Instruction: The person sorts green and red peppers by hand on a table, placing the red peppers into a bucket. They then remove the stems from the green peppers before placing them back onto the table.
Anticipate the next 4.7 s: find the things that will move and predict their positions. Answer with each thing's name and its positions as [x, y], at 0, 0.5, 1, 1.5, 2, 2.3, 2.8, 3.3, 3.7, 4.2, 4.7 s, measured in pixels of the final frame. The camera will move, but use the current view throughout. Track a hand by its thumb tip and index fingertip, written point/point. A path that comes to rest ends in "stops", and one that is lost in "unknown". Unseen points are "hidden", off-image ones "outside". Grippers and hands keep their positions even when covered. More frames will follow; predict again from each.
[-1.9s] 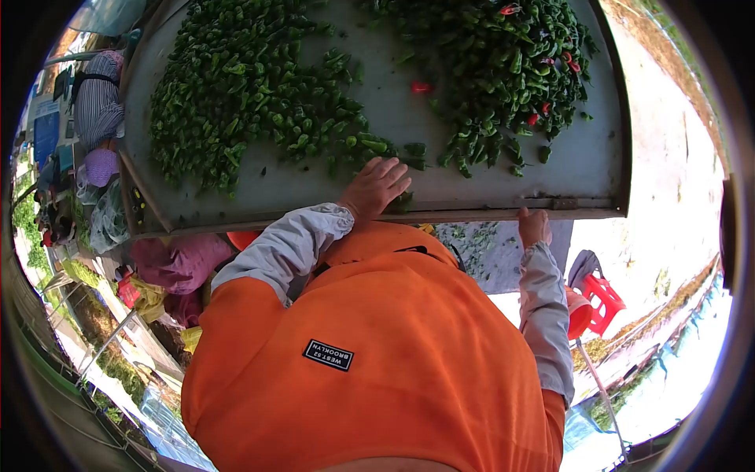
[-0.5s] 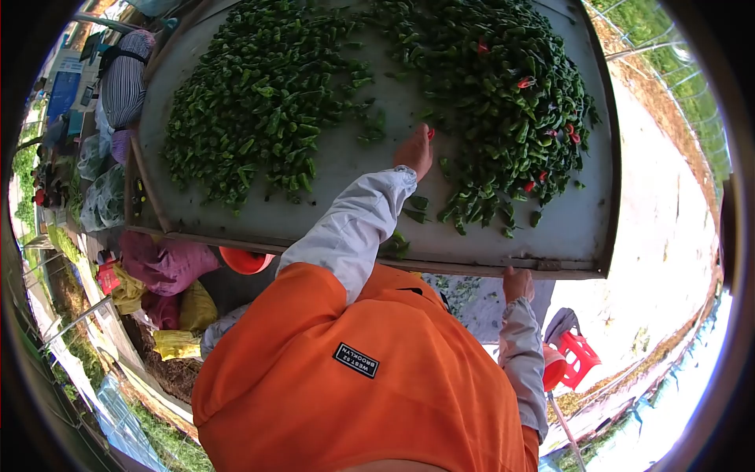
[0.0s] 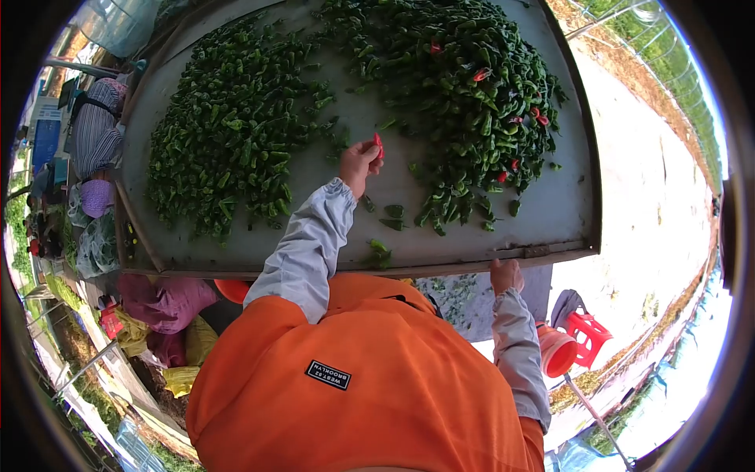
red pepper: [377, 146] [376, 174] [367, 194] [359, 213] [279, 203] [327, 215] [315, 201] [306, 217] [298, 230] [318, 236] hidden
green pepper with leafy stem: hidden hidden hidden hidden [346, 204] [346, 204] [347, 200] [354, 233] [376, 229] [375, 237] [373, 253]
left hand: [379, 147]/[380, 145] [384, 170]/[388, 171] [472, 187]/[479, 184] [360, 206]/[373, 199] [292, 197]/[293, 192] [339, 216]/[335, 199] [335, 195]/[335, 201] [326, 224]/[332, 223] [318, 224]/[329, 211] [349, 241]/[354, 233] [362, 255]/[358, 261]
right hand: [494, 260]/[507, 267] [495, 261]/[508, 268] [498, 261]/[508, 267] [497, 261]/[507, 268] [494, 260]/[507, 268] [494, 260]/[506, 267] [497, 261]/[508, 267] [370, 230]/[366, 229] [366, 242]/[367, 217] [367, 248]/[368, 225] [374, 265]/[373, 246]

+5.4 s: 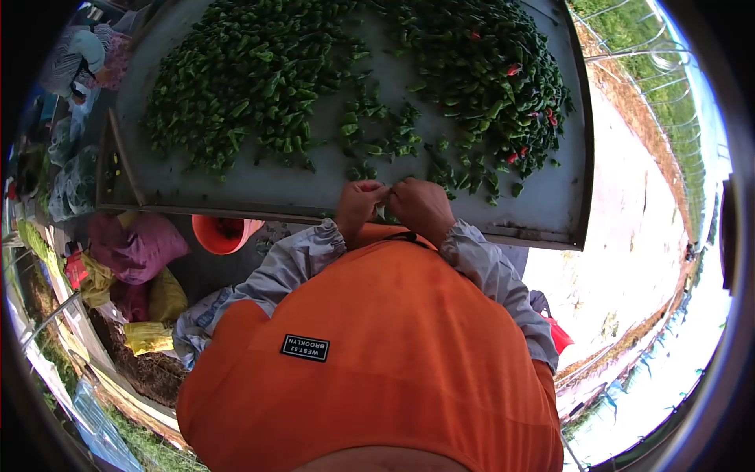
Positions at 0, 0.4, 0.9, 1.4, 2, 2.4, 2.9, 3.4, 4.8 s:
red pepper: hidden [323, 172] [325, 161] [328, 150] [291, 169] [268, 183] [240, 201] hidden hidden
small green pepper: hidden hidden hidden hidden [348, 170] [371, 190] hidden hidden hidden
left hand: [387, 187]/[388, 195] [321, 157]/[325, 162] [344, 158]/[350, 149] [339, 150]/[340, 150] [342, 155]/[346, 157] [359, 187]/[361, 183] [255, 196]/[256, 192] [272, 256]/[276, 256] [216, 252]/[219, 251]
right hand: [395, 197]/[402, 203] [399, 207]/[405, 211] [422, 191]/[424, 180] [415, 195]/[417, 187] [397, 176]/[396, 167] [391, 178]/[387, 174] [356, 176]/[352, 175] [335, 203]/[334, 202] [355, 215]/[352, 214]

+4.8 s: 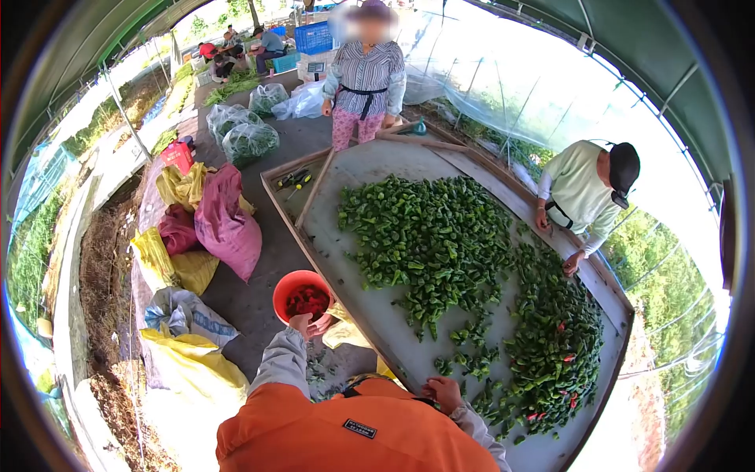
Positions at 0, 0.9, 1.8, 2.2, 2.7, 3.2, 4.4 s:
left hand: [310, 313]/[308, 314] [326, 326]/[327, 327] [340, 328]/[340, 330] [342, 329]/[342, 331] [345, 335]/[343, 335] [342, 339]/[340, 340] [339, 346]/[338, 347]
right hand: [430, 381]/[426, 380] [435, 382]/[431, 381] [443, 384]/[439, 384] [444, 384]/[440, 383] [455, 397]/[452, 396] [465, 425]/[463, 424] [480, 420]/[471, 432]

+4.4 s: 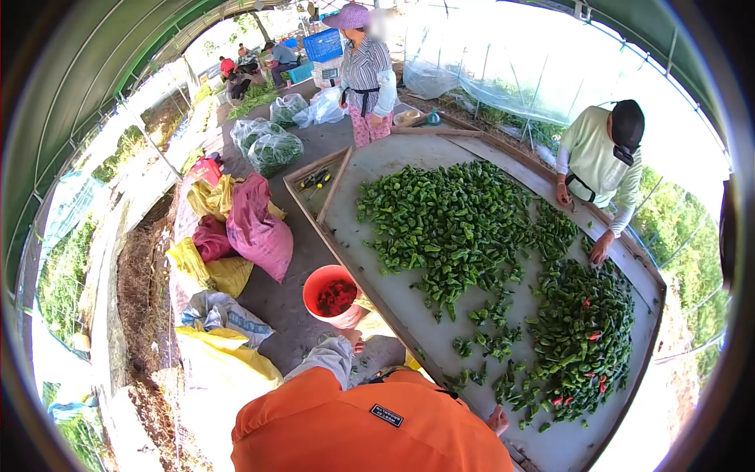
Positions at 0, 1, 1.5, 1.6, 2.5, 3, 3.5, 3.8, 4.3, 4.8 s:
left hand: [362, 332]/[361, 333] [393, 343]/[393, 336] [473, 348]/[474, 344] [480, 357]/[480, 352] [491, 346]/[488, 346] [486, 350]/[484, 349] [482, 349]/[484, 348] [468, 323]/[469, 324] [484, 345]/[488, 340] [489, 349]/[488, 347]
right hand: [501, 404]/[491, 417] [512, 417]/[505, 424] [508, 417]/[503, 425] stops

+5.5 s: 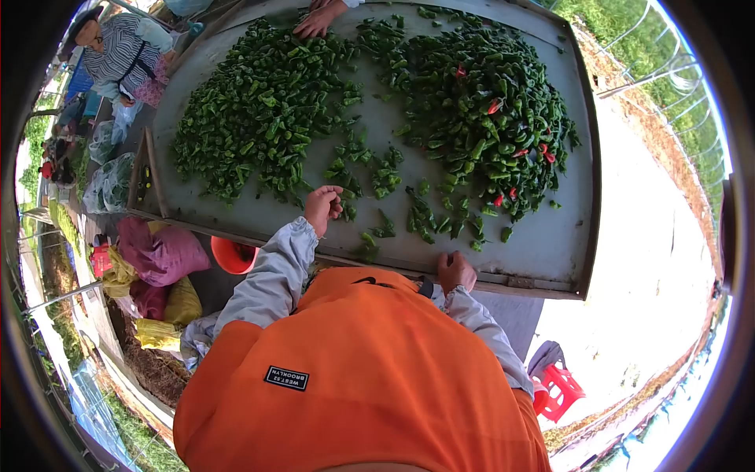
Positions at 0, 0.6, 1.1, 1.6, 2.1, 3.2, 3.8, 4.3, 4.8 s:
left hand: [333, 194]/[340, 190] [271, 233]/[274, 229] [309, 282]/[312, 283] [316, 285]/[317, 284] [209, 235]/[207, 233] [338, 237]/[341, 239] [327, 237]/[332, 241] [341, 223]/[346, 226] [338, 219]/[341, 221]
right hand: [445, 255]/[451, 261] [440, 258]/[444, 262] [433, 244]/[439, 247] [433, 243]/[439, 245] [444, 257]/[447, 257] [442, 244]/[447, 246] [446, 244]/[450, 248] [448, 245]/[451, 250] [456, 251]/[456, 259]

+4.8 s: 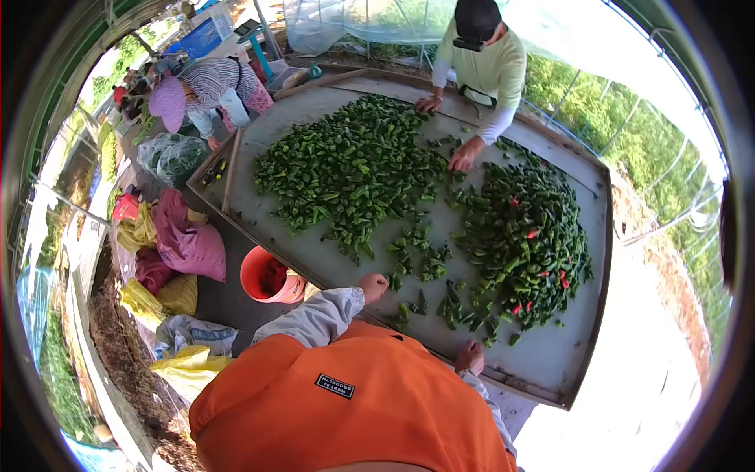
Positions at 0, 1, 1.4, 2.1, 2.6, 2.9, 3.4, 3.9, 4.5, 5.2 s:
left hand: [386, 285]/[387, 287] [452, 290]/[456, 288] [435, 283]/[439, 279] [455, 279]/[457, 275] [502, 375]/[514, 371] [489, 344]/[502, 337] [423, 285]/[436, 267] [423, 284]/[427, 280] [406, 322]/[416, 320] [386, 253]/[385, 250]

